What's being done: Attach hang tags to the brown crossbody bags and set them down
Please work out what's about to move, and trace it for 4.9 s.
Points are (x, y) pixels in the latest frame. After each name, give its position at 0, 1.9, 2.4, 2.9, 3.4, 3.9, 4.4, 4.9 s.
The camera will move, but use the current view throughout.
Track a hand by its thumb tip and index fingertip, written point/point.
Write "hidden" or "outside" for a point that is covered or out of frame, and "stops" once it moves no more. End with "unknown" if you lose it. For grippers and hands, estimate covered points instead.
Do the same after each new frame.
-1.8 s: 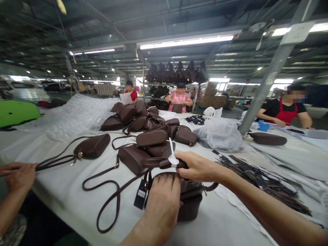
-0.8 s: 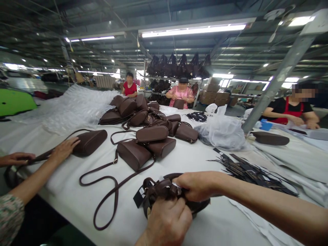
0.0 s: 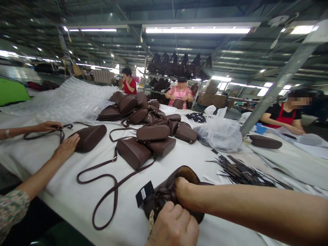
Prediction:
brown crossbody bag: (172, 198) (179, 215) (177, 211) (176, 215) (186, 224) (179, 219) (178, 222) (173, 214)
left hand: (192, 219)/(190, 230) (169, 189)/(169, 190) unknown

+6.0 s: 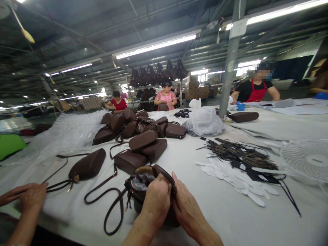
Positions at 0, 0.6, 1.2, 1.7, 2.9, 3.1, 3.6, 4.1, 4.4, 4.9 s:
brown crossbody bag: (151, 194) (169, 200) (180, 198) (176, 202) (188, 190) (185, 187) (186, 186) (191, 189) (193, 192) (196, 206)
left hand: (168, 182)/(174, 183) (160, 181)/(160, 188) (172, 183)/(173, 190) (174, 208)/(168, 181) (188, 205)/(193, 201) (187, 206)/(191, 198) (184, 202)/(180, 187) (186, 198)/(190, 190) (186, 199)/(192, 193) (180, 192)/(187, 188)
right hand: (172, 195)/(170, 176) (184, 191)/(184, 195) (193, 180)/(191, 177) (173, 183)/(176, 178) (192, 179)/(192, 187) (188, 188)/(186, 190) (189, 190)/(186, 188) (198, 182)/(196, 182) (202, 179)/(196, 176) (198, 171)/(202, 182)

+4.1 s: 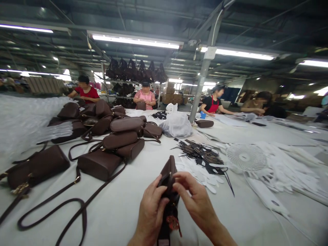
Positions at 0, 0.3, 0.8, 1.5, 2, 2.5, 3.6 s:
brown crossbody bag: (170, 188) (171, 190) (173, 203) (169, 212) (162, 208) (168, 208) (169, 209)
left hand: (164, 197)/(168, 189) (164, 198)/(170, 191) (159, 193)/(166, 187) (158, 197)/(163, 188) (157, 213)/(153, 189) (157, 211)/(158, 198) (153, 203)/(158, 183)
right hand: (177, 181)/(175, 181) (179, 177)/(174, 175) (177, 170)/(179, 180) (168, 186)/(172, 195) (162, 185)/(167, 199) (150, 198)/(158, 211) (183, 195)/(174, 177)

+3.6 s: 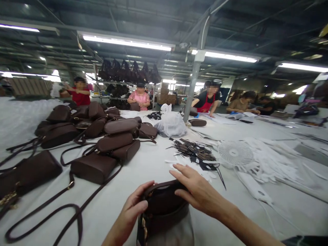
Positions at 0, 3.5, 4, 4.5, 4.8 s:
brown crossbody bag: (165, 208) hidden (228, 133) stops
brown crossbody bag: (122, 126) (118, 129) (157, 145) (151, 198) (150, 199)
right hand: (178, 193)/(169, 177) (130, 133)/(118, 122) (164, 155)/(165, 143) (151, 240)/(154, 244) (171, 175)/(165, 167)

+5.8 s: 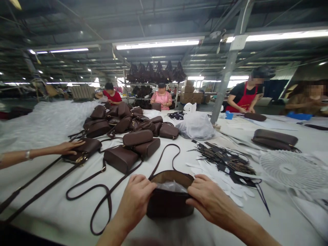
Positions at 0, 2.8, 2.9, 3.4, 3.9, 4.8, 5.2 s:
black hang tag with cord: hidden (221, 179) (212, 202) (206, 222) outside (153, 198) (150, 196)
left hand: (152, 189)/(158, 190) (188, 238)/(179, 196) outside/(200, 212) outside (139, 236)/(144, 245) (140, 205)/(140, 188) (134, 200)/(138, 186)
right hand: (187, 199)/(194, 204) (223, 176)/(216, 177) (214, 199)/(206, 199) (203, 218)/(200, 205) (146, 238)/(144, 235) (142, 181)/(147, 185) (139, 179)/(144, 180)

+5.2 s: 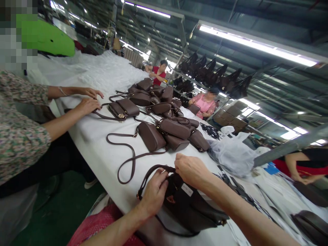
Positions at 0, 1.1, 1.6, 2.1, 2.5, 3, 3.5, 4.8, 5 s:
brown crossbody bag: (194, 204) hidden hidden (198, 198) (193, 203) (191, 203) (194, 203) (200, 198) (200, 199)
black hang tag with cord: (184, 189) hidden hidden (177, 184) (169, 185) (168, 185) (170, 185) hidden hidden

